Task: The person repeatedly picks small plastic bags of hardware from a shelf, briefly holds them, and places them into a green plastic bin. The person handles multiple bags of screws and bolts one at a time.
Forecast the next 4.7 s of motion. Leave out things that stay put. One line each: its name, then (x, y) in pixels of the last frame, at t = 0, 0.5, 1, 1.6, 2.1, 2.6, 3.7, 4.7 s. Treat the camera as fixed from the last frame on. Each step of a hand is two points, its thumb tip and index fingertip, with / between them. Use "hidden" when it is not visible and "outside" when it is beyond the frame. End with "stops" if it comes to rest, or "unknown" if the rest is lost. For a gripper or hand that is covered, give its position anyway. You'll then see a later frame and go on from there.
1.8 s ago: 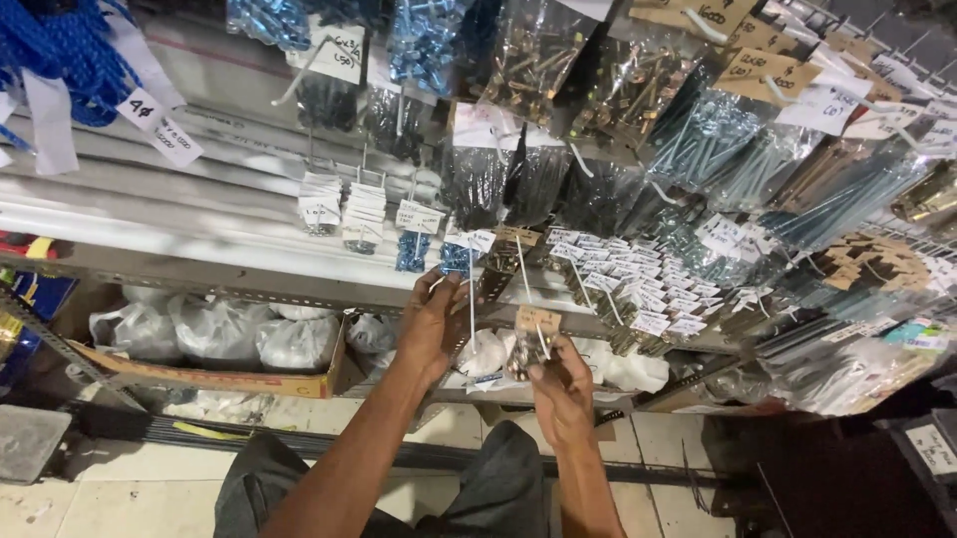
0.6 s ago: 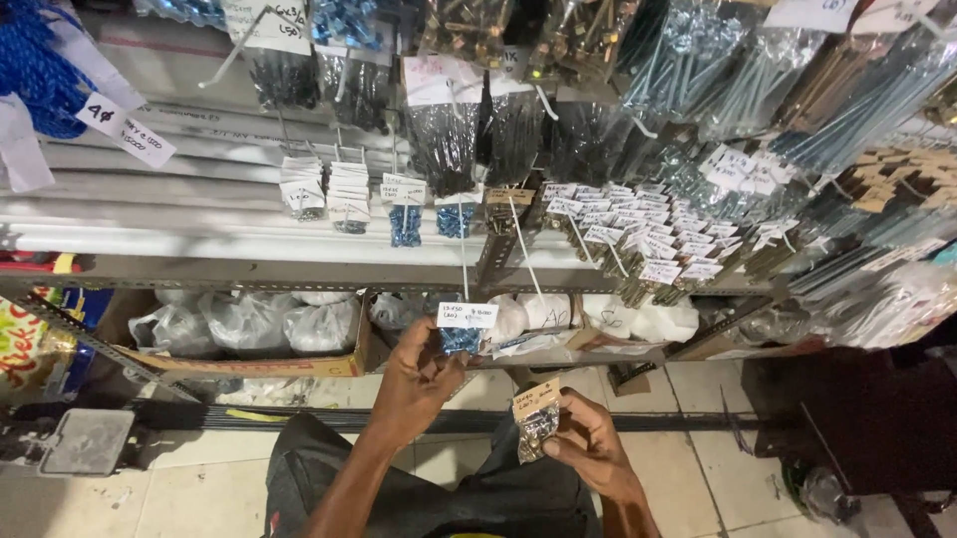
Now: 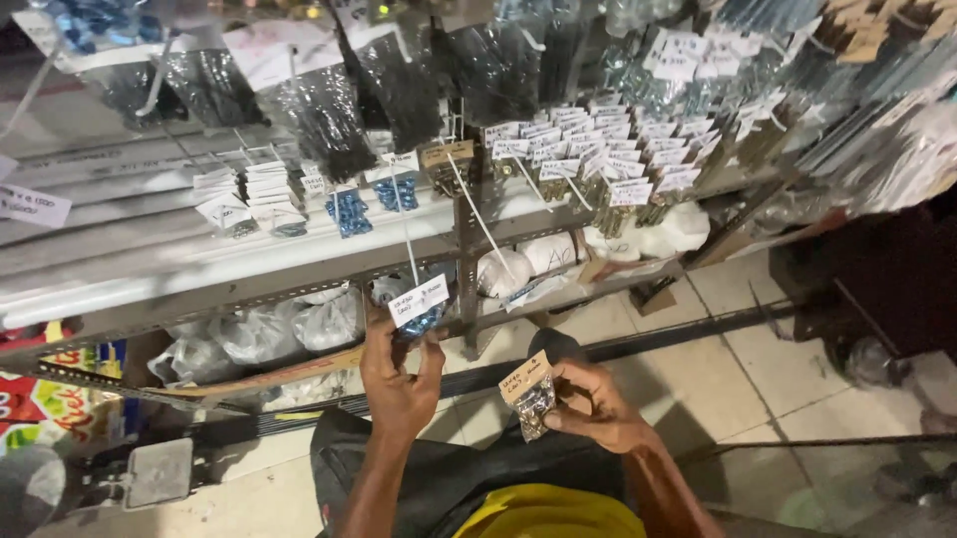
bag of brass screws with brown label: (529, 396) (527, 399) (522, 402) (517, 406) (520, 406) (633, 376) outside hidden
bag of blue screws with white label: (420, 308) (423, 310) (415, 323) (416, 325) (414, 343) (555, 374) outside hidden
left hand: (434, 335)/(416, 318) (421, 322)/(418, 309) (397, 314)/(393, 331) (408, 309)/(406, 308) (399, 334)/(397, 330) (546, 368)/(539, 361) outside (595, 413)/(602, 409)
right hand: (545, 419)/(531, 395) (543, 423)/(525, 393) (534, 427)/(524, 403) (531, 429)/(516, 407) (532, 427)/(517, 402) (642, 410)/(634, 364) outside unknown

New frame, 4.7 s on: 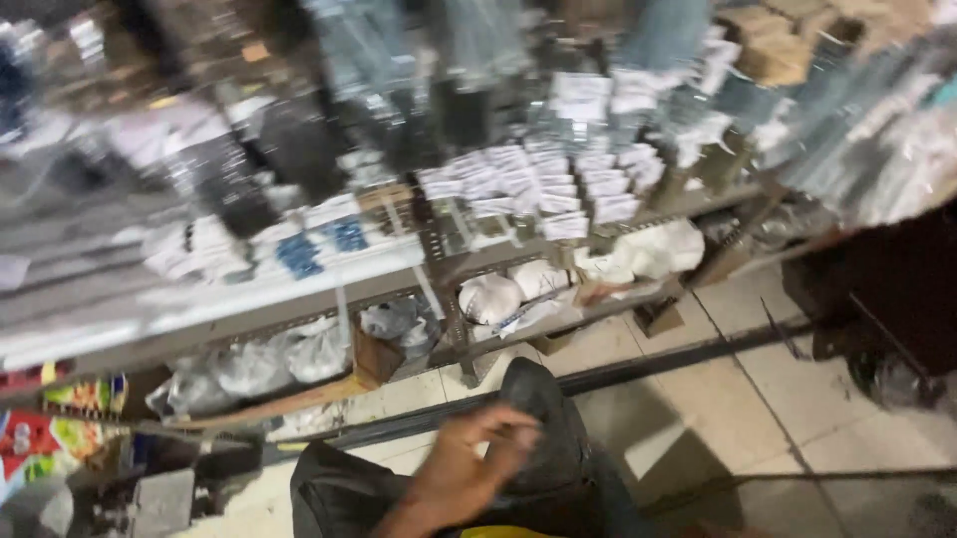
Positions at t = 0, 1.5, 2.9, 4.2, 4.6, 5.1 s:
bag of brass screws with brown label: (386, 206) (375, 286) (470, 442) (465, 459) (447, 462) (463, 425)
bag of blue screws with white label: (342, 229) (339, 241) (349, 362) (332, 377) (341, 385) (413, 417)
left hand: (528, 439)/(538, 434) (346, 269)/(355, 265) (350, 379)/(358, 360) (326, 371)/(336, 370) (334, 384)/(339, 368) (407, 429)/(409, 410)

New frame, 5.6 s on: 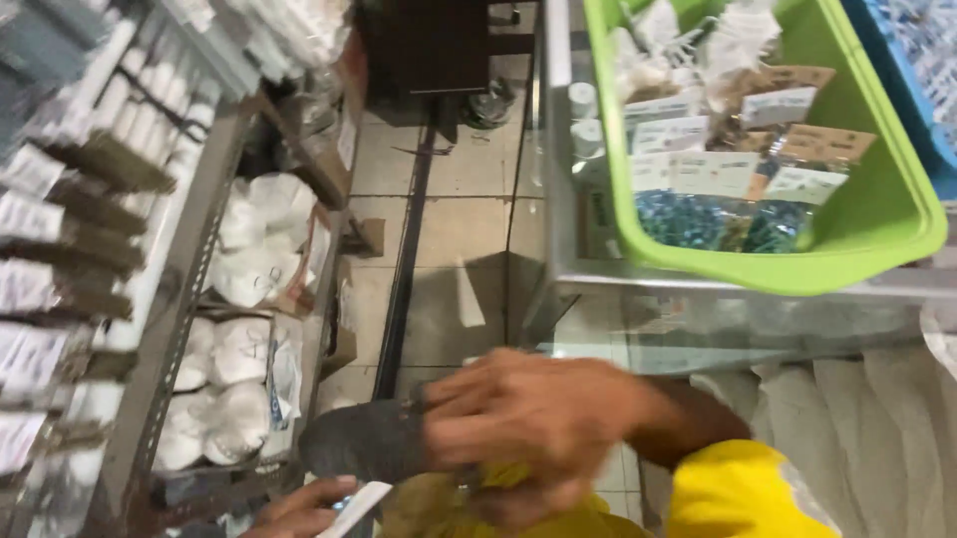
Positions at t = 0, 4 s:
left hand: outside/(339, 508) outside
right hand: (463, 507)/(471, 477) outside

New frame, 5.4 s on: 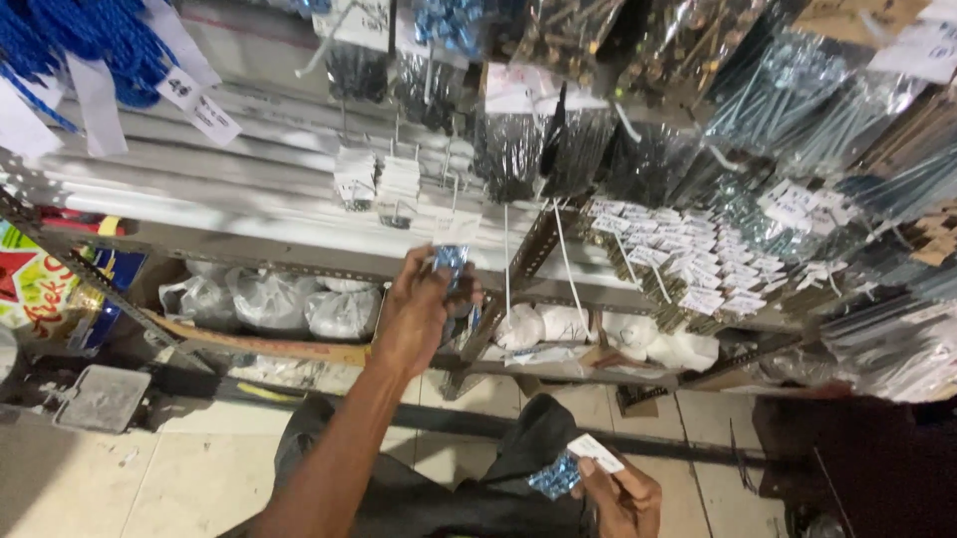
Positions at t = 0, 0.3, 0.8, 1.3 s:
bag of blue screws with white label: (570, 468) (571, 473) (612, 466) outside
small bag of blue screws with cream label: (447, 248) (451, 283) (504, 473) (652, 513)
left hand: (446, 270)/(447, 259) (445, 298)/(449, 287) (495, 463)/(499, 476) (636, 490)/(637, 502)
right hand: (585, 459)/(581, 453) (588, 464)/(584, 459) (628, 453)/(623, 477) outside

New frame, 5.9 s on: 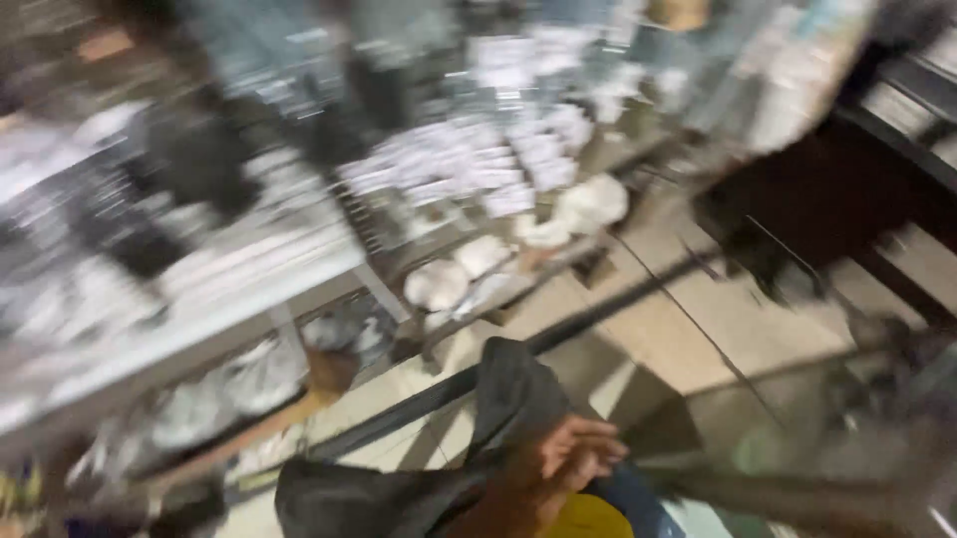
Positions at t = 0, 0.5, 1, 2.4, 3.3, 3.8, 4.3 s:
bag of brass screws with brown label: hidden (446, 464) (417, 435) (392, 361) (327, 272) (314, 238) (298, 223)
bag of blue screws with white label: hidden (440, 461) (466, 471) (404, 482) (395, 491) (379, 488) (389, 466)
left hand: (587, 458)/(610, 435) (436, 439)/(468, 425) (434, 477)/(406, 434) (396, 453)/(411, 452) (382, 466)/(397, 457) (353, 469)/(397, 443) (369, 480)/(350, 444)
right hand: outside (450, 422)/(434, 403) (448, 432)/(445, 400) (421, 327)/(424, 338) (339, 257)/(338, 238) (323, 223)/(327, 230) (369, 306)/(370, 291)

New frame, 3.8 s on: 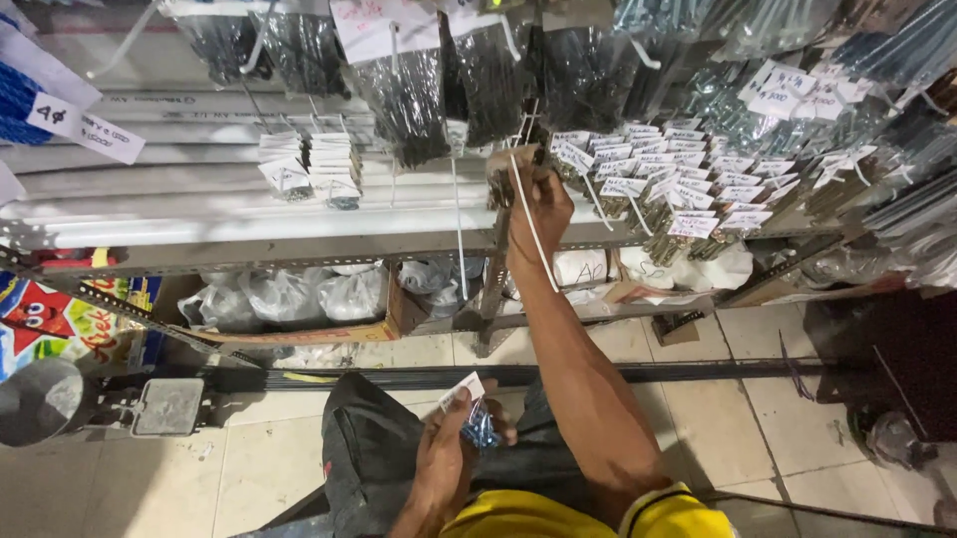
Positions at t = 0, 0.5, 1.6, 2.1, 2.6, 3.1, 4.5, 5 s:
bag of blue screws with white label: hidden hidden hidden hidden hidden hidden outside (483, 379)
bag of brass screws with brown label: (513, 175) (503, 157) stops
bag of blue screws with white label: (474, 414) (478, 402) (470, 319) (458, 263) (452, 181) hidden (439, 164) (439, 164)
left hand: (463, 386)/(498, 385) (458, 405)/(451, 367) (452, 322)/(463, 335) (451, 251)/(458, 267) (446, 157)/(448, 188) (461, 356)/(476, 334) outside/(768, 513) (462, 374)/(469, 398)
right hand: (521, 165)/(518, 174) (528, 254)/(529, 243) (495, 326)/(497, 321) (476, 289)/(474, 255) (530, 380)/(515, 374) outside/(758, 524) unknown

